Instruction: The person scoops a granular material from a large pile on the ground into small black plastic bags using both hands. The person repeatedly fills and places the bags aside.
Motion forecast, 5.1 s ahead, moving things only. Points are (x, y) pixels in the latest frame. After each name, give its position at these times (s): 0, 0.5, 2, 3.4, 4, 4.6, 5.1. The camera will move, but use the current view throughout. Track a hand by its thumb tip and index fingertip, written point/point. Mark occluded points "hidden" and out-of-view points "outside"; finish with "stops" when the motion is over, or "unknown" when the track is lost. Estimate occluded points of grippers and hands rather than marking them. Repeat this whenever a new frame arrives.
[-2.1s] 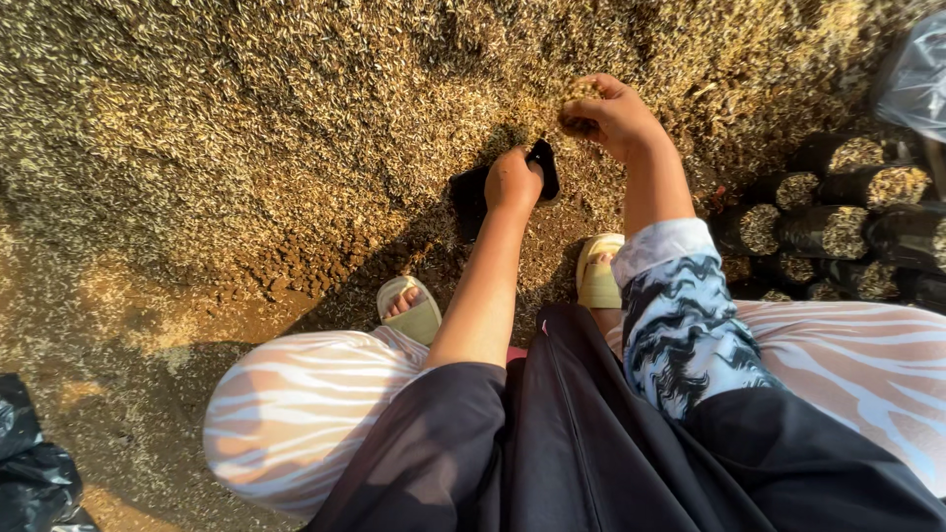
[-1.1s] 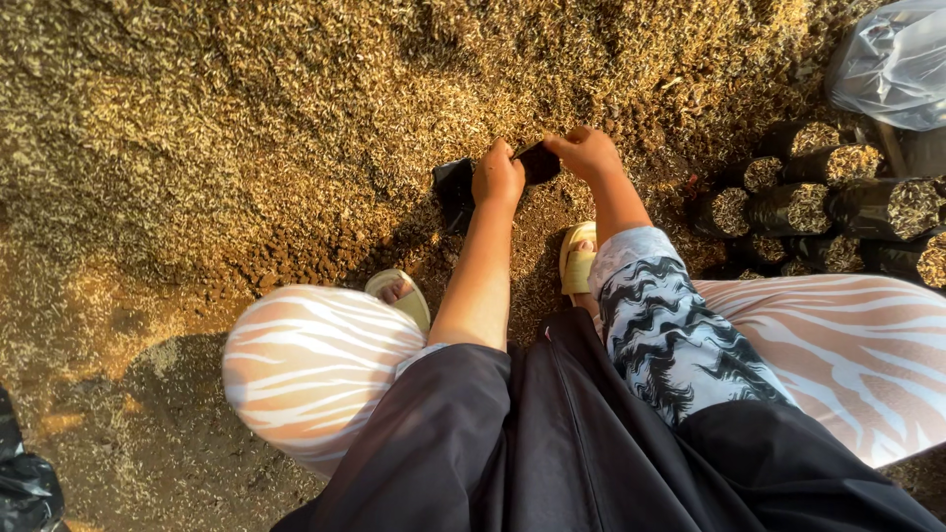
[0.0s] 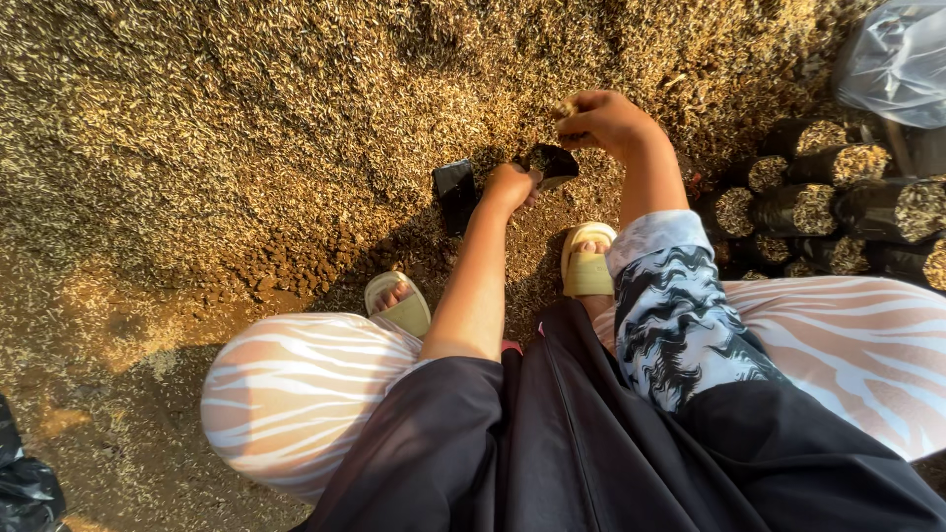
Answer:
left hand: (538, 174)/(534, 189) (536, 185)/(530, 207) (532, 188)/(520, 197) (532, 184)/(524, 182) (531, 182)/(523, 189) (531, 187)/(517, 197) (533, 182)/(521, 189)
right hand: (560, 124)/(557, 116) (552, 160)/(531, 152) (577, 128)/(571, 123) (555, 161)/(536, 153) (642, 101)/(643, 102) (546, 149)/(554, 93) (574, 137)/(573, 124)

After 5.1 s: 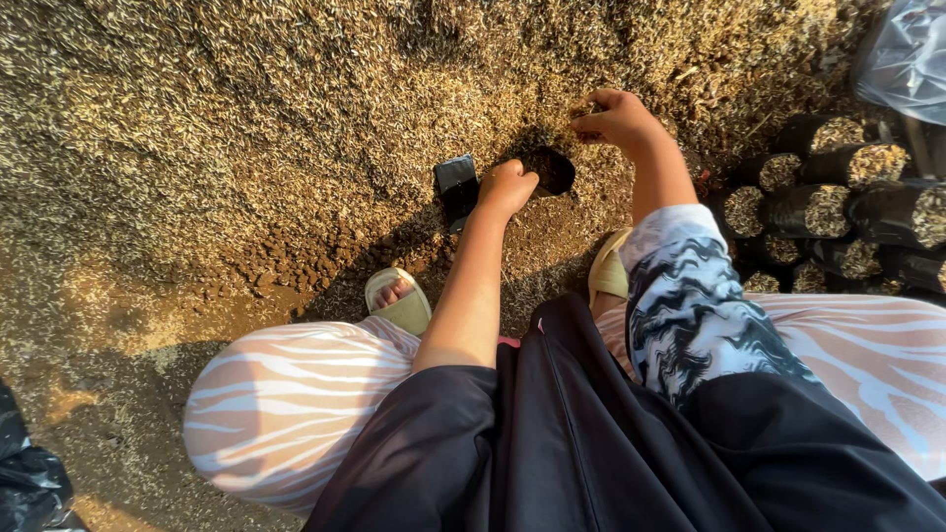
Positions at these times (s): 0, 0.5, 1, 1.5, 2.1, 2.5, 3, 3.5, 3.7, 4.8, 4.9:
left hand: (531, 177)/(518, 184) (527, 174)/(525, 175) (530, 178)/(532, 184) (524, 169)/(525, 176) (538, 173)/(536, 178) (539, 170)/(532, 175) (535, 178)/(527, 191) (554, 209)/(553, 211) (545, 199)/(547, 210) (536, 176)/(524, 174) (535, 167)/(523, 173)
right hand: (573, 131)/(571, 118) (566, 176)/(539, 162) (558, 199)/(538, 176) (578, 175)/(553, 167) (570, 198)/(547, 177) (576, 172)/(559, 161) (574, 177)/(584, 166) (591, 178)/(587, 166) (594, 172)/(588, 162) (569, 159)/(569, 148) (571, 157)/(570, 145)

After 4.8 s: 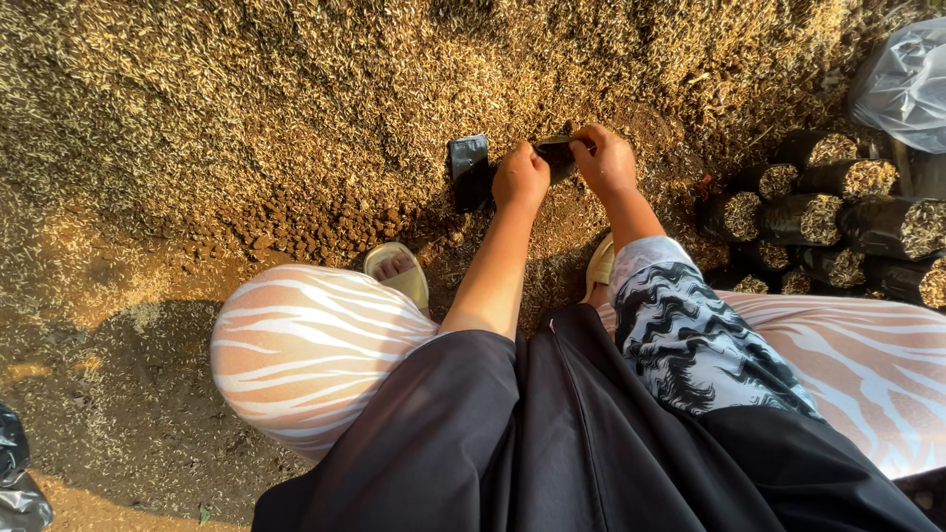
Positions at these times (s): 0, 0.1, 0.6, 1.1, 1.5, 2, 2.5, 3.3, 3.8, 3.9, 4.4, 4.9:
left hand: (545, 161)/(533, 158) (544, 152)/(531, 157) (537, 139)/(533, 148) (540, 150)/(526, 155) (539, 166)/(530, 174) (538, 159)/(527, 174) (534, 146)/(530, 159) (536, 154)/(524, 163) (544, 160)/(527, 170) stops
right hand: (578, 147)/(579, 137) (580, 145)/(581, 133) (566, 172)/(551, 147) (563, 159)/(555, 143) (596, 135)/(588, 117) (588, 140)/(584, 128) (550, 149)/(539, 143) (558, 85)/(584, 22) (570, 115)/(568, 92) (574, 116)/(573, 97) (556, 147)/(551, 133) (569, 192)/(552, 154)

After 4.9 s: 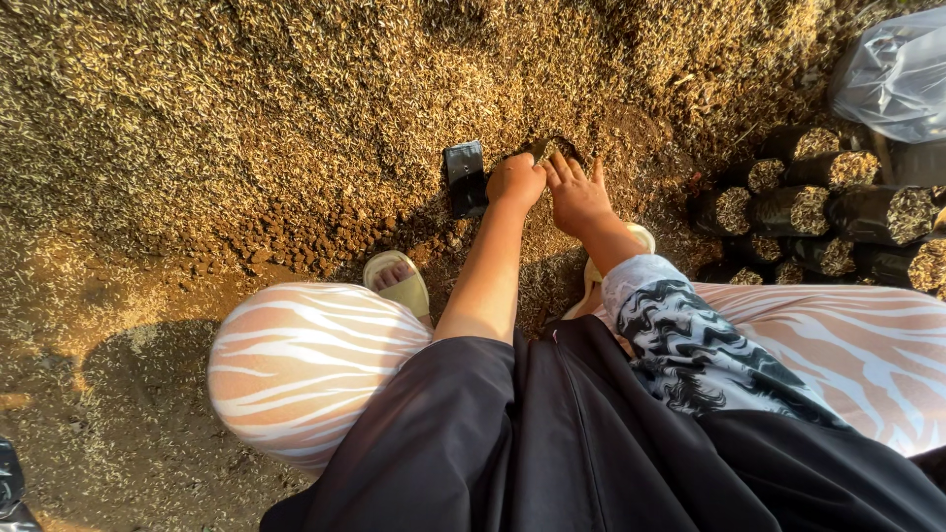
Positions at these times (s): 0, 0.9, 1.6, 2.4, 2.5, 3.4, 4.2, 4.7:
small black plastic planting bag: (556, 157) (549, 168) (546, 169) (536, 159) (539, 165) (535, 168) (542, 163) (543, 158)
left hand: (535, 168)/(532, 171) (534, 156)/(531, 154) (536, 183)/(521, 192) (523, 170)/(516, 184) (525, 174)/(516, 189) (523, 186)/(514, 191) (526, 174)/(519, 183) (523, 174)/(521, 179)
right hand: (565, 196)/(546, 159) (554, 154)/(560, 141) (553, 183)/(566, 177) (550, 160)/(553, 173) (556, 154)/(564, 170) (519, 114)/(541, 80) (554, 152)/(552, 140) (552, 204)/(534, 159)

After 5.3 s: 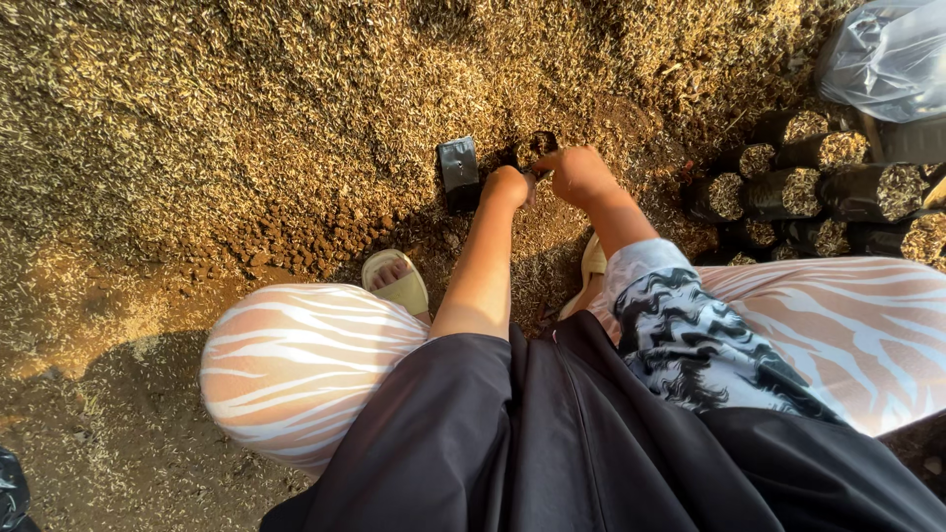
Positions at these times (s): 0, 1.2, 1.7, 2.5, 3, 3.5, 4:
left hand: (535, 175)/(529, 198) (517, 148)/(514, 148) (529, 150)/(514, 154) (520, 162)/(519, 164) (527, 150)/(519, 146) (527, 149)/(522, 149) (534, 166)/(516, 187)
right hand: (566, 174)/(536, 165) (518, 91)/(544, 41) (545, 101)/(548, 83) (556, 195)/(535, 149) (557, 142)/(555, 127) (546, 146)/(548, 136) (542, 166)/(556, 171)

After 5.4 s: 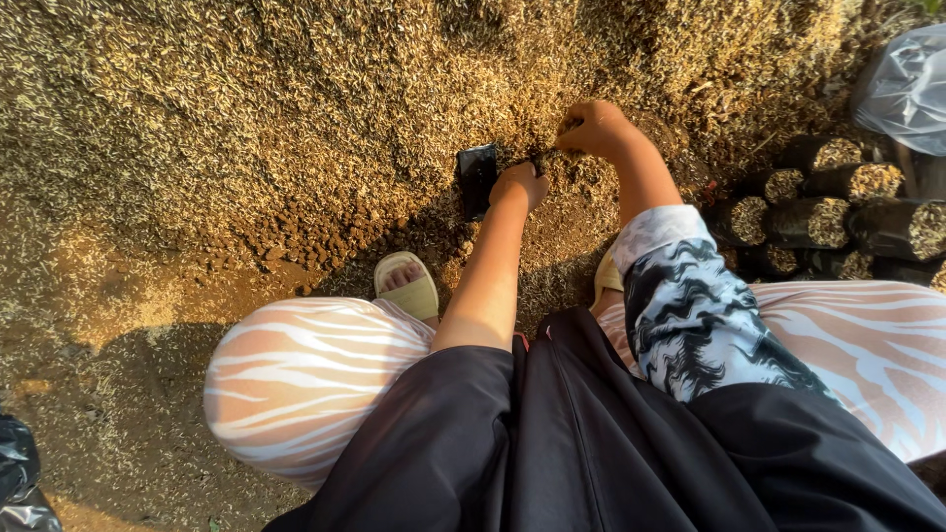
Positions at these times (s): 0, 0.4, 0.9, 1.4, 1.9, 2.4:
left hand: (542, 179)/(532, 183) (536, 175)/(535, 182) (540, 177)/(536, 177) (549, 160)/(542, 161) (551, 170)/(530, 179) (551, 178)/(530, 185)
right hand: (561, 145)/(564, 135) (580, 179)/(559, 146) (568, 200)/(552, 162) (562, 161)/(569, 152) (568, 167)/(585, 169) (564, 178)/(579, 172)

